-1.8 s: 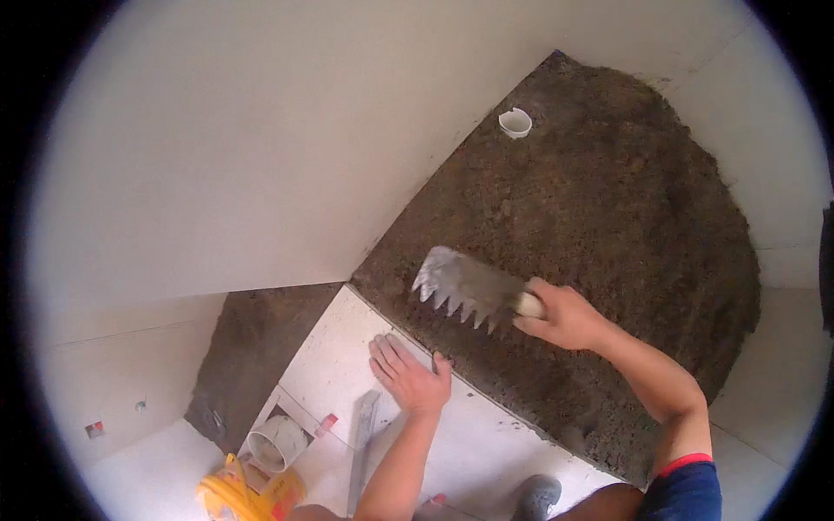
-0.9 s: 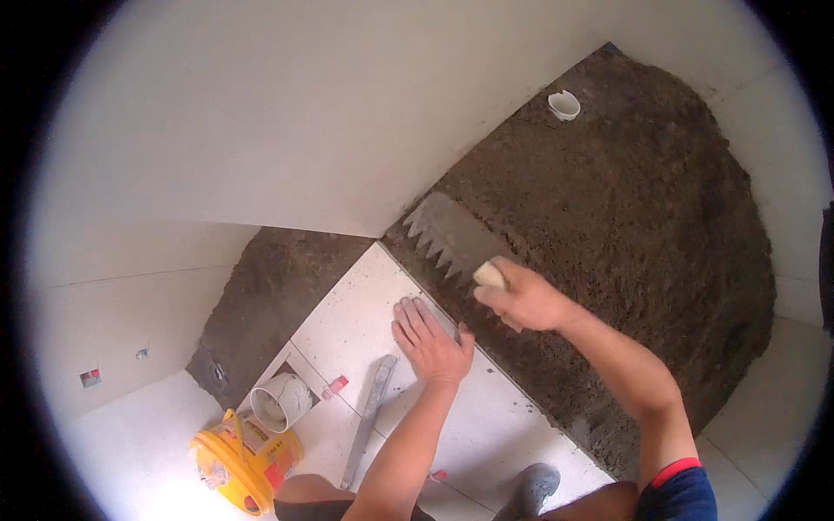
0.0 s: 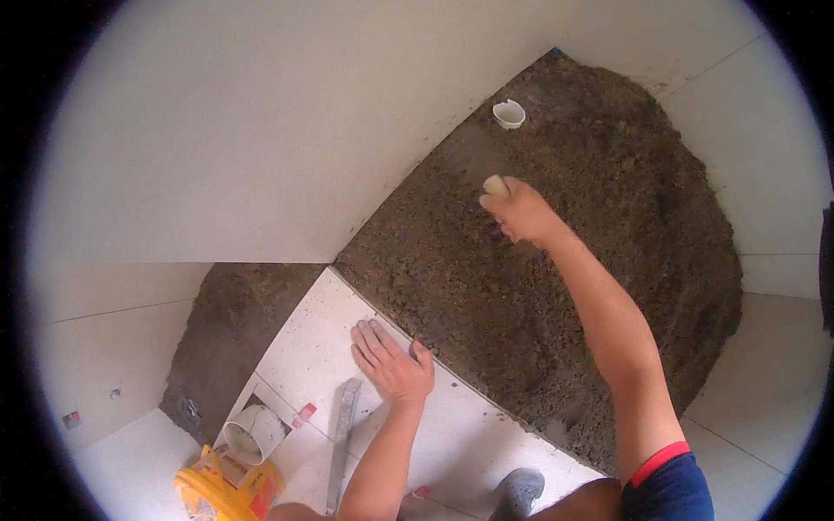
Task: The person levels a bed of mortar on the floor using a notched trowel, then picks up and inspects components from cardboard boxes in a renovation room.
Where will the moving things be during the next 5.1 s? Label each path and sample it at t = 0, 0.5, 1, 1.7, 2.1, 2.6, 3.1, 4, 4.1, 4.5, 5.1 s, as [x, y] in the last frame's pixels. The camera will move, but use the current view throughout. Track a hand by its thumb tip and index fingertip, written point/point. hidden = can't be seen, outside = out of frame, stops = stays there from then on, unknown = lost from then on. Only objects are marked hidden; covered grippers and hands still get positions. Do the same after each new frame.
notched steel trowel with pale handle: [490, 180] [512, 195] [446, 248] [396, 244] [423, 257] [448, 287] [485, 294] [458, 337] [454, 334] [420, 291] [442, 246]
right hand: [481, 200]/[490, 200] [531, 209]/[535, 197] [500, 241]/[486, 225] [434, 217]/[424, 213] [448, 226]/[439, 221] [481, 258]/[473, 257] [529, 277]/[521, 272] [459, 388]/[468, 373] [453, 389]/[461, 373] [413, 336]/[425, 321] [419, 290]/[433, 281]

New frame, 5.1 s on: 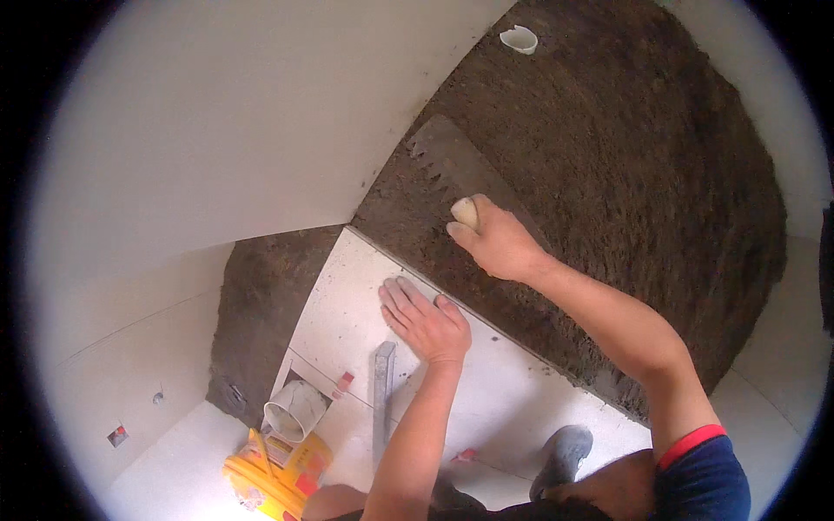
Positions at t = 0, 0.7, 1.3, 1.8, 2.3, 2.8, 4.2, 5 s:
notched steel trowel with pale handle: [467, 185] [517, 98] [459, 163] [430, 230] [513, 221] [537, 271] [522, 185] [641, 189]
right hand: [446, 236]/[462, 225] [513, 110]/[520, 120] [468, 165]/[487, 169] [438, 254]/[465, 242] [570, 229]/[560, 209] [578, 244]/[570, 240] [512, 233]/[526, 217] [620, 198]/[623, 202]

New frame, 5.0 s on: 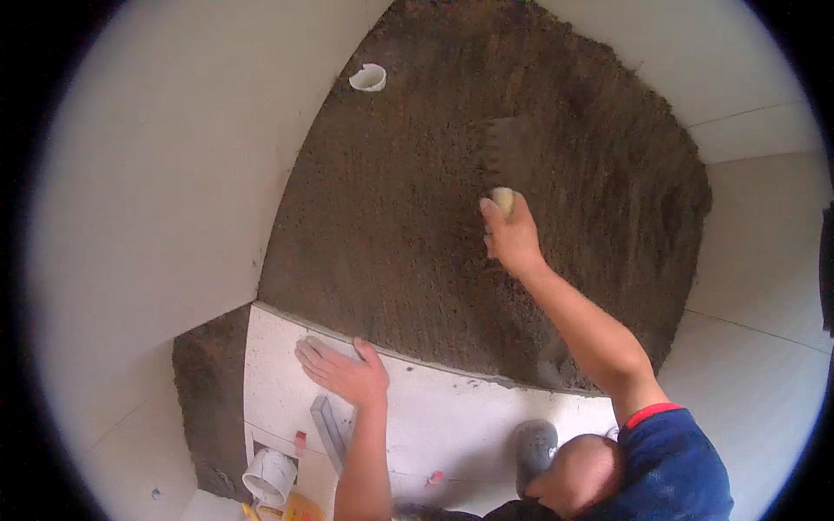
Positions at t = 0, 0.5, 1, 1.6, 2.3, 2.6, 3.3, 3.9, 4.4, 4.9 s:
notched steel trowel with pale handle: [506, 185] [563, 285] [578, 305] [535, 367] [576, 326] [472, 347] [557, 336] [684, 282] [696, 225] [644, 181]
left hand: [355, 341]/[306, 341] [346, 341]/[300, 342] [346, 342]/[301, 344] [347, 342]/[300, 343] [347, 343]/[303, 345] [346, 343]/[300, 342] [333, 341]/[292, 343] [332, 342]/[294, 343] [335, 345]/[292, 345] [340, 348]/[299, 347]
right hand: [483, 203]/[493, 204] [555, 324]/[568, 314] [569, 354]/[578, 341] [542, 407]/[548, 391] [575, 368]/[586, 359] [482, 396]/[492, 377] [555, 376]/[564, 365] [669, 282]/[677, 283] [679, 230]/[687, 231] [648, 210]/[651, 199]

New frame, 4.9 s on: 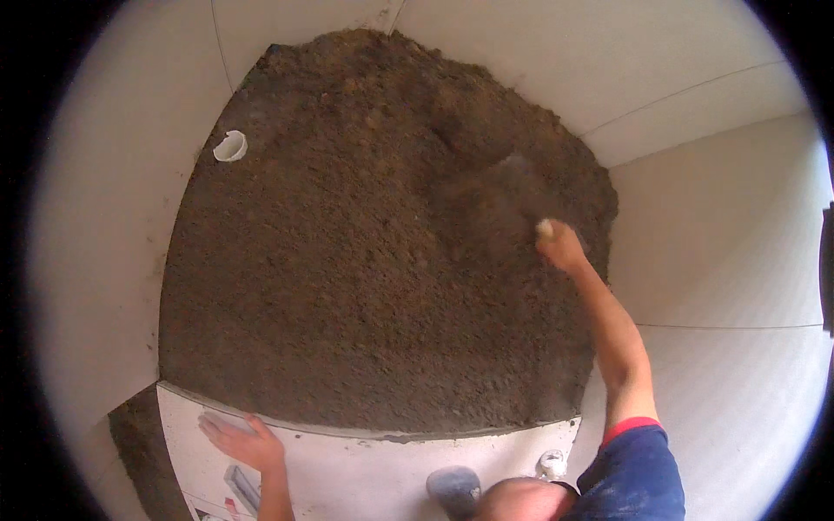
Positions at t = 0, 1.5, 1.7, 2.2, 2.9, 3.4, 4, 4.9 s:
notched steel trowel with pale handle: [534, 208] [406, 240] [513, 266] [500, 255] [525, 124] [423, 137] [378, 154] [330, 137]
right hand: [541, 238]/[544, 225] [394, 285]/[408, 274] [498, 292]/[507, 285] [527, 259]/[503, 269] [495, 138]/[512, 142] [418, 170]/[433, 155] [381, 151]/[378, 164] [334, 144]/[349, 160]

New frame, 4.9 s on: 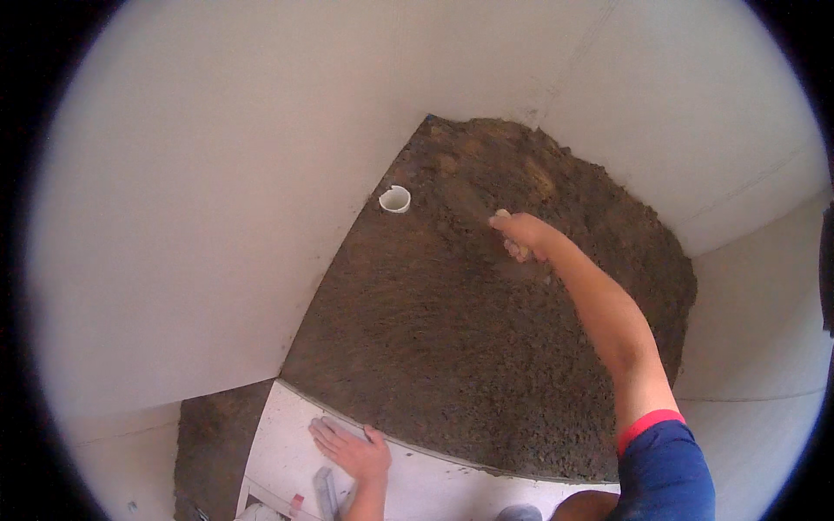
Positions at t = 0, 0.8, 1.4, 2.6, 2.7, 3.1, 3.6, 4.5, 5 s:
notched steel trowel with pale handle: [490, 216] [494, 217] [613, 304] [612, 430] [607, 435] [619, 467] [635, 486] [639, 478] [630, 477]
left hand: [365, 430]/[321, 421] [362, 428]/[320, 419] [359, 427]/[312, 419] [331, 398]/[290, 394] [326, 397]/[287, 392] [327, 397]/[288, 393] [332, 405]/[294, 399] [317, 400]/[288, 399] [336, 407]/[301, 403]
right hand: [494, 223]/[502, 238] [509, 222]/[510, 224] [618, 296]/[613, 301] [611, 440]/[606, 443] [602, 449]/[598, 452] [622, 476]/[616, 477] [649, 482]/[644, 488] [652, 474]/[649, 479] [638, 475]/[634, 477]

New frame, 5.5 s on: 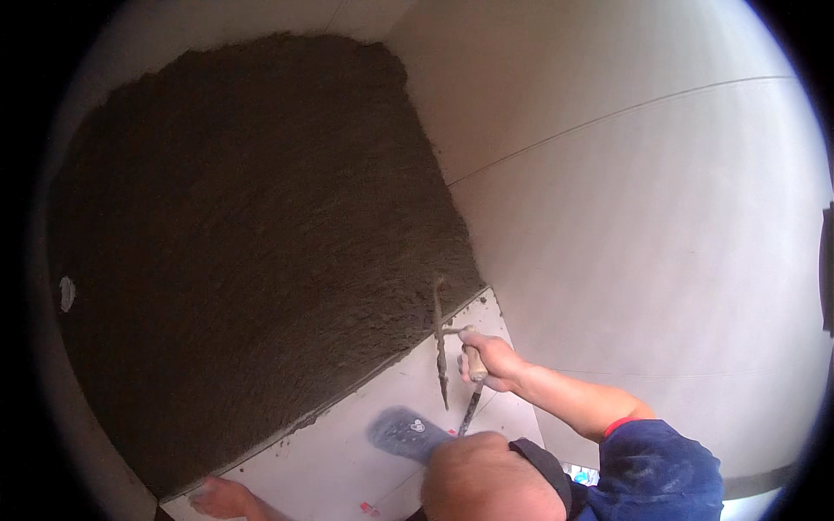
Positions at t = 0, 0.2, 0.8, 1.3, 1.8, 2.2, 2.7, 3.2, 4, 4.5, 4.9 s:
notched steel trowel with pale handle: [446, 339] [454, 314] [447, 279] [405, 252] [449, 241] [364, 293] [443, 264] [364, 305] [326, 311] [317, 376] [337, 220]
right hand: [459, 335]/[459, 343] [460, 321]/[459, 323] [436, 287]/[440, 289] [424, 263]/[428, 253] [461, 252]/[467, 247] [386, 307]/[391, 299] [450, 279]/[453, 276] [376, 327]/[381, 321] [374, 321]/[374, 305] [361, 378]/[353, 369] [362, 261]/[365, 250]

